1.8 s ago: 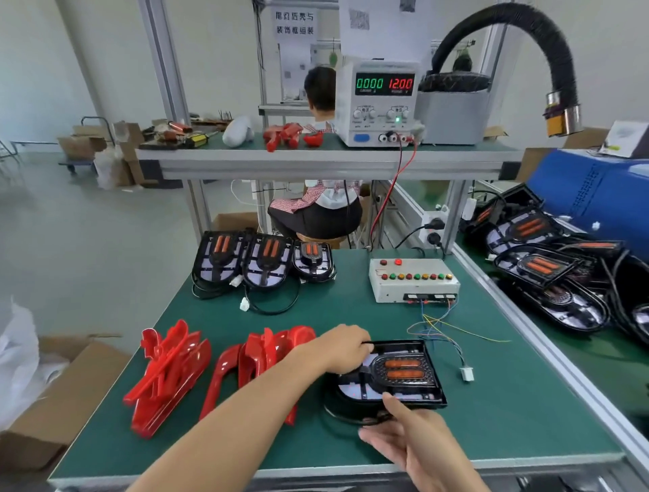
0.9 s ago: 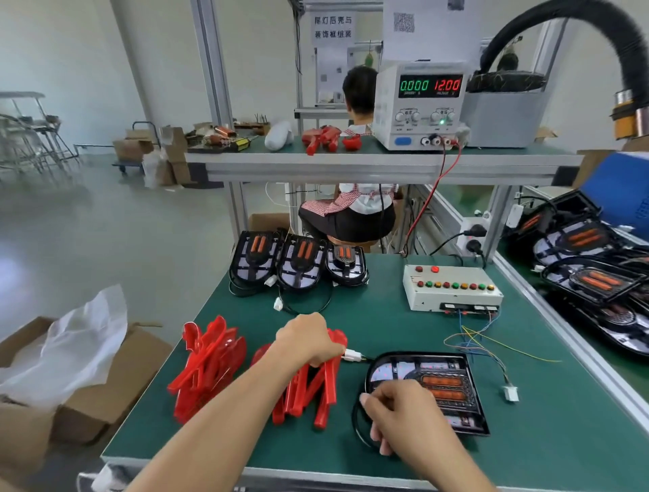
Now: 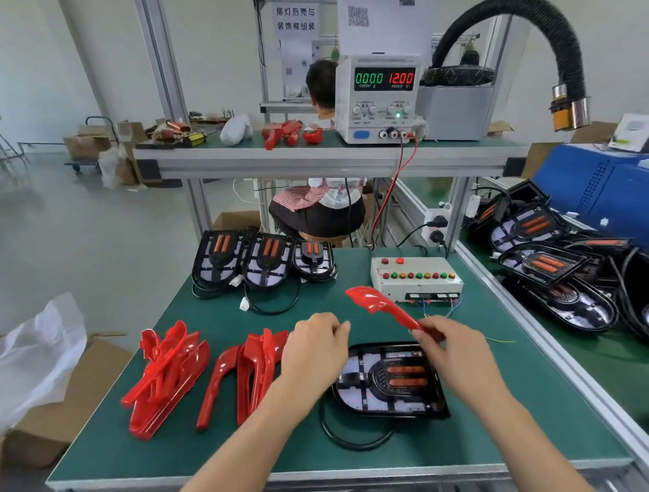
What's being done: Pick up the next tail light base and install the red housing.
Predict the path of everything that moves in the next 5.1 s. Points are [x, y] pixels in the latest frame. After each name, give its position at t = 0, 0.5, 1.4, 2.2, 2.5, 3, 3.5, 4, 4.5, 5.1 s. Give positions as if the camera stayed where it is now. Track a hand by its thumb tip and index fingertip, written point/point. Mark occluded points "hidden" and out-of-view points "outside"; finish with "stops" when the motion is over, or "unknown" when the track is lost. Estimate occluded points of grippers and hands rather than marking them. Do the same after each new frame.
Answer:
black tail light base with cable: [390, 380] [396, 382] [392, 386] [389, 383] [390, 384] [393, 384] [387, 384] [382, 385] [379, 387] [392, 376]
curved red housing piece: [380, 304] [376, 348] [381, 351] [379, 355] [383, 356] [386, 356] [384, 358] [379, 359] [383, 363] [390, 349]
left hand: [346, 316]/[332, 342] [338, 358]/[333, 366] [357, 330]/[361, 351] [367, 329]/[363, 351] [370, 336]/[360, 351] [366, 328]/[356, 353] [362, 331]/[354, 356] [367, 324]/[355, 354] [388, 356]/[370, 363] [370, 327]/[363, 346]
right hand: [414, 333]/[413, 332] [413, 354]/[405, 346] [429, 368]/[412, 350] [426, 366]/[408, 354] [426, 367]/[408, 352] [422, 362]/[416, 352] [422, 357]/[409, 351] [420, 357]/[405, 351] [418, 356]/[406, 352] [429, 355]/[417, 349]

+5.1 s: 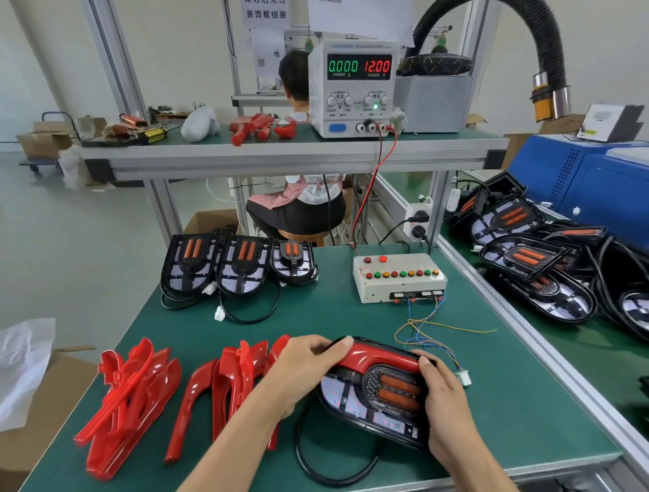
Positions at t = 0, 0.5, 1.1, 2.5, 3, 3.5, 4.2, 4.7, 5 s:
black tail light base with cable: [379, 392] [373, 395] [366, 399] [369, 395] [372, 396] [366, 385] [357, 386] [354, 389] [362, 388]
curved red housing piece: [376, 356] [373, 355] [370, 357] [371, 357] [374, 358] [382, 362] [375, 366] stops
curved red housing piece: [190, 404] [190, 404] [190, 404] [190, 404] [190, 404] [190, 404] [189, 389] [311, 330] [335, 357]
left hand: [354, 336]/[347, 355] [344, 338]/[332, 344] [348, 335]/[344, 341] [340, 348]/[350, 355] [339, 352]/[350, 355] [318, 317]/[326, 339] [186, 401]/[171, 417] [311, 348]/[296, 363] [335, 372]/[322, 377]
right hand: [416, 360]/[404, 355] [418, 375]/[407, 365] [381, 354]/[377, 363] [402, 378]/[386, 366] [406, 382]/[394, 378] [389, 396]/[390, 403] [378, 383]/[381, 397] [380, 391]/[378, 403] [381, 394]/[378, 410]

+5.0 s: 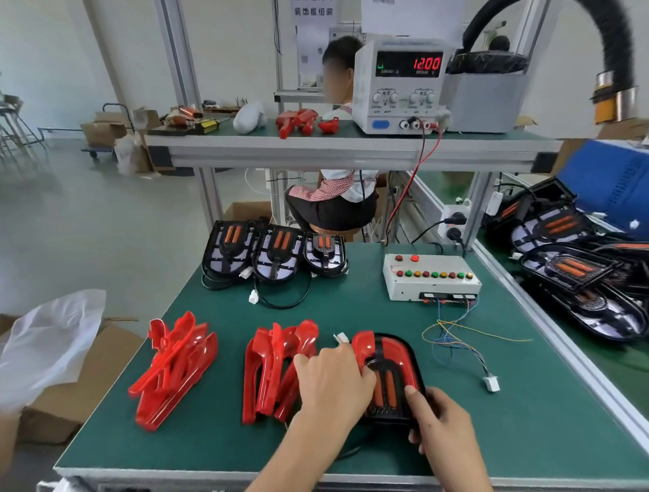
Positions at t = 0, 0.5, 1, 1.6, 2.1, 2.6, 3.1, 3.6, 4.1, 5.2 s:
black tail light base with cable: [388, 380] [392, 385] [401, 371] [383, 346] [396, 380] [398, 384] [398, 382] [393, 387] [394, 388] [387, 382]
curved red housing piece: [404, 363] [407, 366] [424, 352] [414, 339] [422, 397] [423, 401] [421, 403] [415, 408] [415, 409] [409, 402]
curved red housing piece: [363, 347] [366, 355] [379, 342] [372, 316] [389, 348] [390, 352] [391, 352] [394, 356] [393, 358] [385, 352]
left hand: [362, 361]/[350, 365] [369, 369]/[355, 378] [375, 371]/[367, 379] [357, 338]/[355, 341] [372, 354]/[365, 351] [367, 349]/[367, 349] [357, 346]/[368, 343] [376, 348]/[364, 346] [374, 348]/[365, 347] [367, 341]/[360, 346]
right hand: [407, 388]/[402, 403] [414, 393]/[407, 394] [424, 394]/[424, 381] [391, 382]/[402, 367] [401, 322]/[399, 326] [403, 330]/[402, 343] [408, 333]/[406, 347] [402, 342]/[403, 353] [388, 348]/[395, 355] [415, 345]/[405, 336]

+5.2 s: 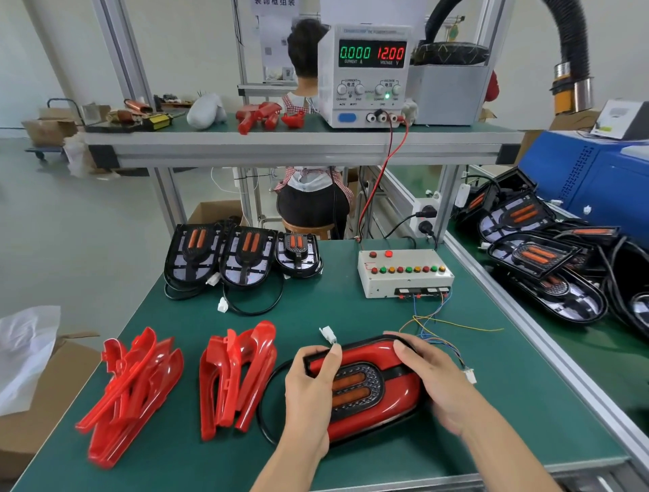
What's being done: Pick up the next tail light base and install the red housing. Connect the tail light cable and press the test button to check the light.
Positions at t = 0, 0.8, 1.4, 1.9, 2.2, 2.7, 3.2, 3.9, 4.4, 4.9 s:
black tail light base with cable: [365, 387] [365, 386] [364, 384] [363, 384] [365, 386] [378, 387] [337, 350] [335, 338] [369, 355] [368, 353]
curved red housing piece: [388, 406] [389, 404] [387, 402] [387, 400] [390, 402] [408, 396] [360, 338] [357, 327] [391, 350] [405, 342]
curved red housing piece: [362, 355] [362, 354] [360, 352] [355, 351] [357, 353] [363, 356] [309, 339] [307, 328] [344, 340] [347, 342]
left hand: [342, 346]/[335, 352] [339, 345]/[335, 353] [331, 345]/[332, 352] [312, 352]/[335, 348] [316, 360]/[336, 354] [331, 377]/[349, 368] [307, 380]/[327, 372] [304, 358]/[324, 357] [343, 362]/[357, 370] [440, 354]/[445, 361]
right hand: [392, 345]/[381, 336] [388, 343]/[380, 335] [385, 341]/[378, 332] [399, 344]/[383, 343] [405, 350]/[391, 348] [405, 335]/[399, 339] [395, 325]/[384, 332] [394, 356]/[388, 356] [501, 368]/[497, 369] [498, 365]/[488, 379]

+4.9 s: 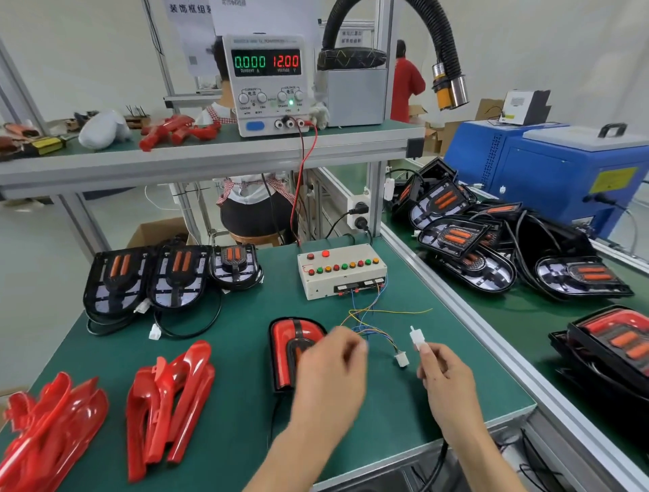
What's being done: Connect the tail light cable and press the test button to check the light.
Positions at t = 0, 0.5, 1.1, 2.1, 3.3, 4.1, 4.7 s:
black tail light base with cable: [294, 354] [294, 354] [294, 354] [294, 354] [294, 354] [303, 339] [350, 303]
curved red housing piece: [313, 331] [313, 331] [313, 331] [313, 331] [313, 331] [317, 321] [369, 290]
curved red housing piece: [280, 347] [280, 347] [280, 347] [280, 347] [280, 347] [279, 330] [332, 289]
white tester connector with colored wires: [402, 359] [407, 354] [399, 333] [402, 337] [441, 340] [430, 352] [430, 352]
left hand: [361, 345]/[366, 351] [403, 345]/[402, 361] [392, 323]/[398, 329] [402, 333]/[412, 333] [381, 346]/[386, 354] [266, 327]/[271, 351] [294, 287]/[305, 275]
right hand: [422, 344]/[414, 359] [423, 346]/[413, 355] [411, 350]/[401, 366] [402, 345]/[392, 364] [442, 340]/[465, 333] [331, 353]/[331, 368] [368, 338]/[361, 337]

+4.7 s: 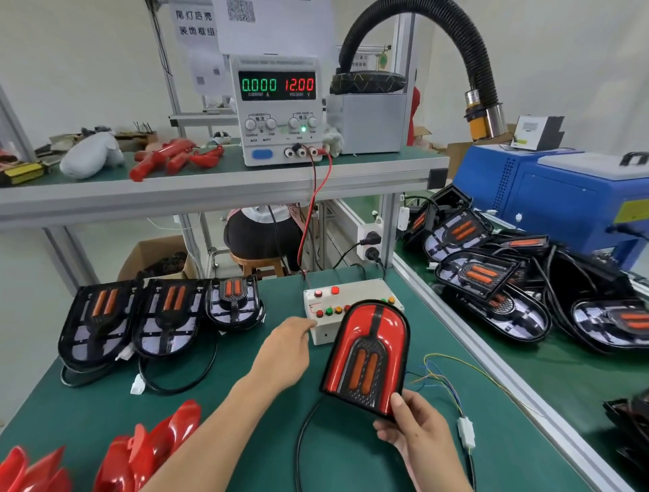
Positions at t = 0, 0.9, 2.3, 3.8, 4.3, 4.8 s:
curved red housing piece: [346, 340] [348, 338] [355, 335] [358, 339] stops
left hand: [301, 334]/[313, 319] [309, 333]/[322, 301] [322, 328]/[340, 300] [368, 316]/[384, 291] [370, 315]/[373, 294] [372, 310]/[366, 298]
right hand: [389, 402]/[379, 400] [396, 394]/[382, 393] [400, 393]/[389, 393] stops

